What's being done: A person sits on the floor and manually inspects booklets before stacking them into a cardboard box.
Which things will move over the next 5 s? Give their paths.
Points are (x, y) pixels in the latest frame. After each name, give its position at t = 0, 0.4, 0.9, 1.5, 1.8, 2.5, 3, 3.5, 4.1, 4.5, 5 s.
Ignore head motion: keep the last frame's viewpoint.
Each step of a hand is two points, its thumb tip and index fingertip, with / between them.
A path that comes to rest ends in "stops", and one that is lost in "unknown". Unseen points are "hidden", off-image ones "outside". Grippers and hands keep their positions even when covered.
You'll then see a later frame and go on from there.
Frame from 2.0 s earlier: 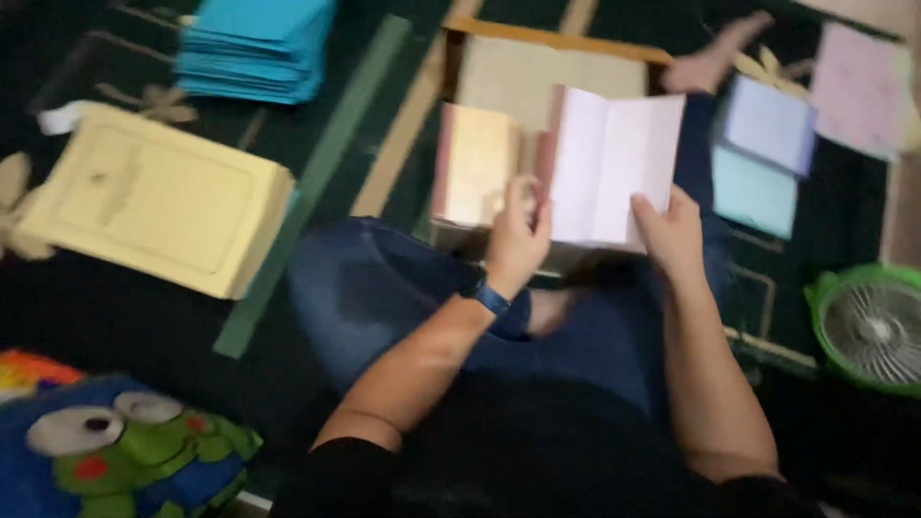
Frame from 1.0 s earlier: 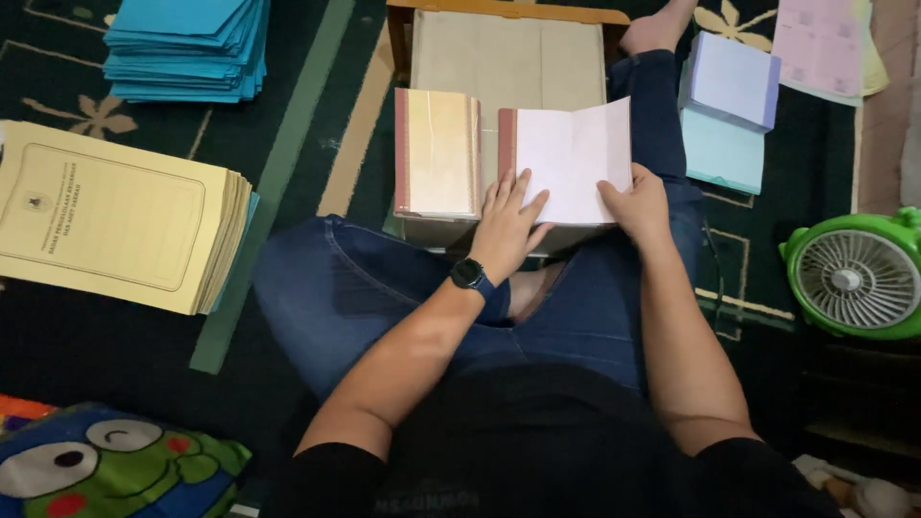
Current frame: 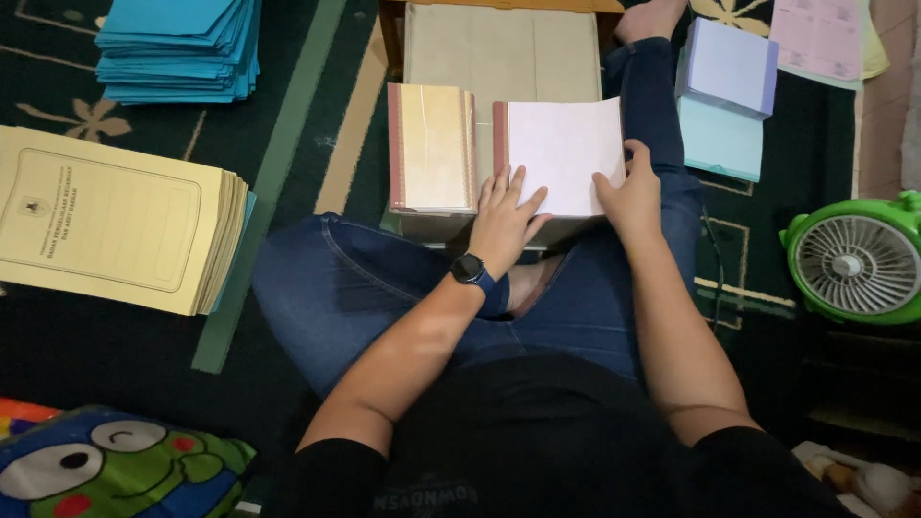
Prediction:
pale pink booklet with red spine (2): (430, 147) (430, 147) (430, 147) (430, 147) (430, 147) (430, 147) (430, 147) (430, 147) (430, 147) (430, 147) (427, 124)
left hand: (552, 212)/(547, 187) (552, 215)/(547, 189) (553, 217)/(547, 191) (551, 215)/(544, 189) (547, 212)/(541, 188) (538, 211)/(535, 184) (541, 212)/(537, 185) (559, 211)/(536, 189) (540, 163)/(538, 159) (428, 155)/(382, 131) (417, 140)/(411, 151)
right hand: (599, 176)/(631, 144) (550, 171)/(554, 141) (542, 147)/(557, 114) (543, 144)/(561, 111) (565, 161)/(591, 132) (543, 157)/(548, 119) (539, 161)/(553, 126) (582, 169)/(604, 141) (576, 161)/(600, 134) (472, 175)/(471, 140) (443, 187)/(447, 152)

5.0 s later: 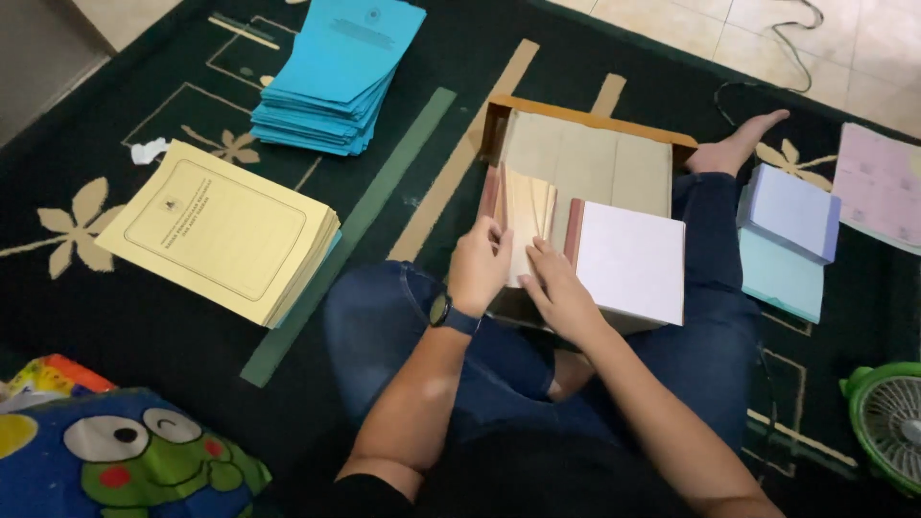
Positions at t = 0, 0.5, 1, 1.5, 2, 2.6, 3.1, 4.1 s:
pale pink booklet with red spine (2): (520, 223) (604, 239) (635, 266) (630, 263) (627, 260) (630, 255) (630, 252) (640, 254)
left hand: (508, 234)/(500, 243) (560, 246)/(539, 213) (608, 314)/(621, 296) (600, 311)/(601, 281) (605, 302)/(605, 272) (609, 304)/(618, 279) (607, 299)/(616, 278) (609, 303)/(602, 267)
right hand: (523, 277)/(529, 248) (630, 279)/(637, 264) (662, 298)/(675, 285) (658, 289)/(681, 266) (652, 293)/(677, 271) (649, 293)/(670, 271) (634, 306)/(663, 269) (609, 256)/(622, 231)

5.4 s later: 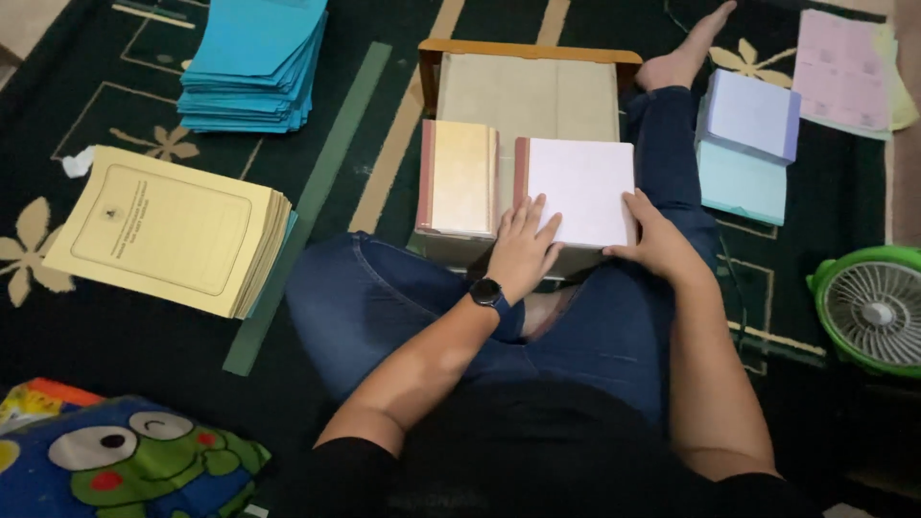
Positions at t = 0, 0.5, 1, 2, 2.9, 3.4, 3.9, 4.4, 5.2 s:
pale pink booklet with red spine (3): (459, 177) (459, 177) (459, 177) (598, 186) (586, 192) (579, 192) stops
left hand: (560, 240)/(560, 213) (464, 179)/(439, 158) (449, 197)/(426, 188) (565, 232)/(572, 210) (574, 244)/(572, 218) (572, 242)/(574, 223) (573, 245)/(575, 227) (574, 244)/(573, 224) (599, 181)/(597, 153)
right hand: (606, 251)/(626, 195) outside/(684, 504) (676, 282)/(505, 226) (632, 203)/(646, 195) (618, 205)/(653, 182) (616, 208)/(638, 185) (572, 189)/(587, 158) (568, 177)/(583, 147) (603, 232)/(605, 195)

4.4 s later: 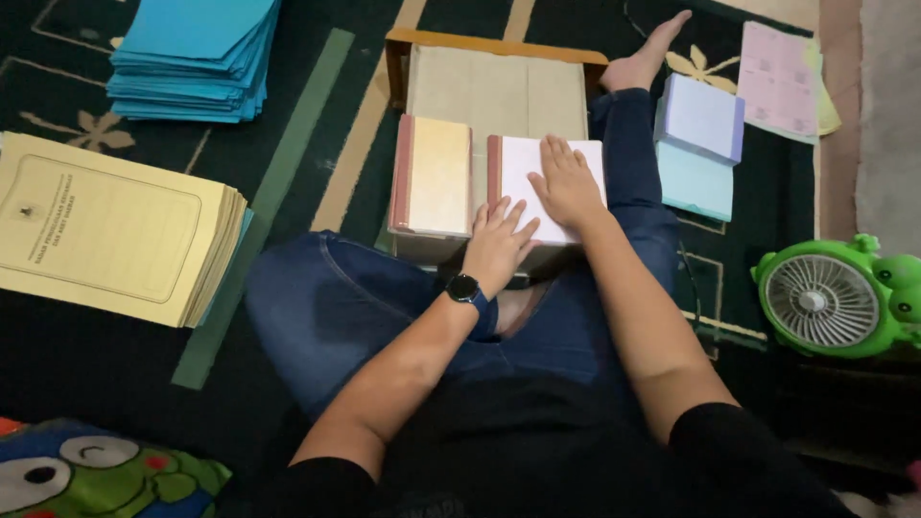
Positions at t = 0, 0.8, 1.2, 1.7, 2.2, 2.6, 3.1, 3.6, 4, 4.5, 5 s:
pale pink booklet with red spine (4): (432, 176) (432, 176) (432, 176) (432, 176) (432, 176) (432, 176) (478, 170) (559, 179) (551, 187) stops
left hand: (540, 239)/(540, 219) (559, 177)/(556, 149) (539, 232)/(535, 200) (543, 236)/(535, 202) (480, 201)/(480, 191) (430, 205)/(388, 192) (467, 194)/(462, 191) (511, 214)/(508, 172) (533, 239)/(526, 212) stops
right hand: (531, 173)/(544, 142) (565, 226)/(565, 190) (562, 220)/(567, 184) (543, 194)/(544, 160) (548, 210)/(549, 176) (455, 229)/(451, 206) (497, 210)/(499, 186) (591, 217)/(597, 201) (589, 219)/(594, 206) (585, 220)/(593, 208) (586, 222)/(610, 194)

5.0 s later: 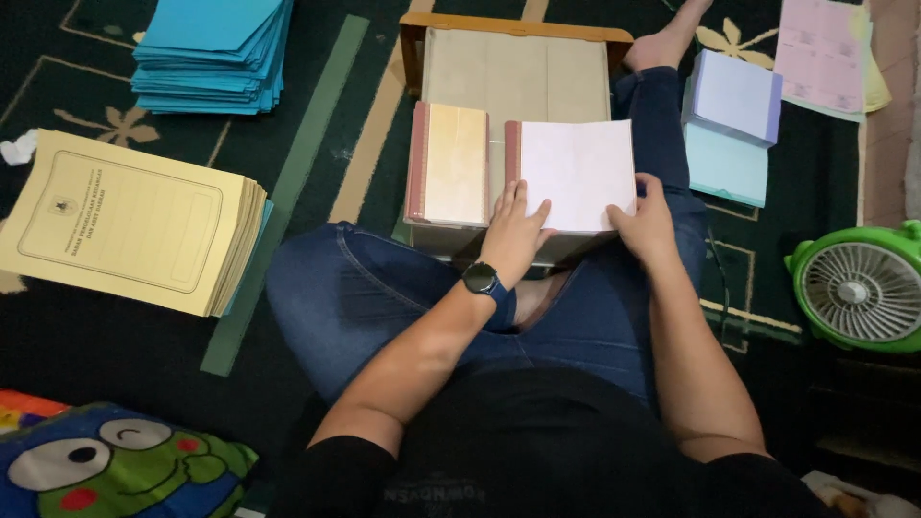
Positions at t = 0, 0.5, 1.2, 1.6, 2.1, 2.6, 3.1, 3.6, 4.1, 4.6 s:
pale pink booklet with red spine (4): (571, 176) (568, 179) (570, 178) (570, 178) (570, 178) (570, 178) (574, 173) (564, 182) (612, 163) (606, 160)
stack of pale pink booklets: (571, 178) (571, 178) (571, 178) (571, 178) (571, 178) (571, 178) (571, 178) (566, 184) (619, 163) (612, 161)
left hand: (557, 228)/(549, 202) (555, 232)/(548, 204) (557, 230)/(549, 202) (555, 222)/(547, 204) (550, 216)/(549, 201) (549, 206)/(549, 194) (559, 172)/(571, 152) (558, 183)/(524, 142) (544, 162)/(536, 136) (557, 168)/(534, 150)
right hand: (610, 210)/(636, 181) (569, 190)/(570, 157) (560, 185)/(568, 152) (568, 181)/(572, 149) (567, 166)/(569, 135) (573, 197)/(578, 165) (594, 204)/(596, 163) (608, 186)/(617, 178) (644, 193)/(665, 160) (620, 189)/(633, 166)

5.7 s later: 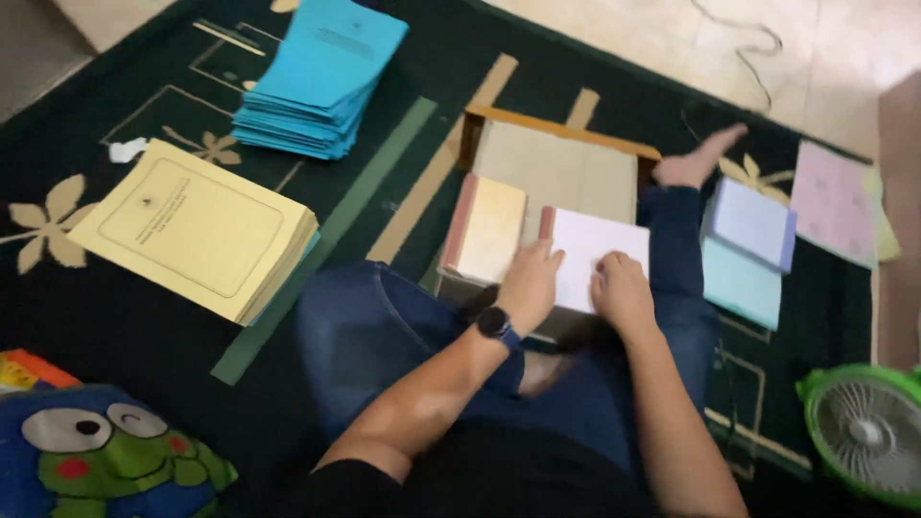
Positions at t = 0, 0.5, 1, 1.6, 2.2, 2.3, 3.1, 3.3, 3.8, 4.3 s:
pale pink booklet with red spine (5): (484, 229) (484, 229) (489, 225) (625, 242) (597, 264) stops
left hand: (551, 266)/(564, 251) (480, 258)/(462, 242) (475, 237)/(474, 233) (561, 272)/(557, 266) (577, 311)/(567, 276) (578, 312)/(566, 276) (583, 313)/(572, 277) stops
right hand: (595, 279)/(601, 272) (499, 279)/(504, 261) (497, 279)/(502, 258) (632, 282)/(646, 262) (624, 287)/(644, 271) (624, 286)/(648, 269) (627, 292)/(655, 267) (630, 299)/(653, 273) (627, 297)/(641, 276) (584, 255)/(595, 231)

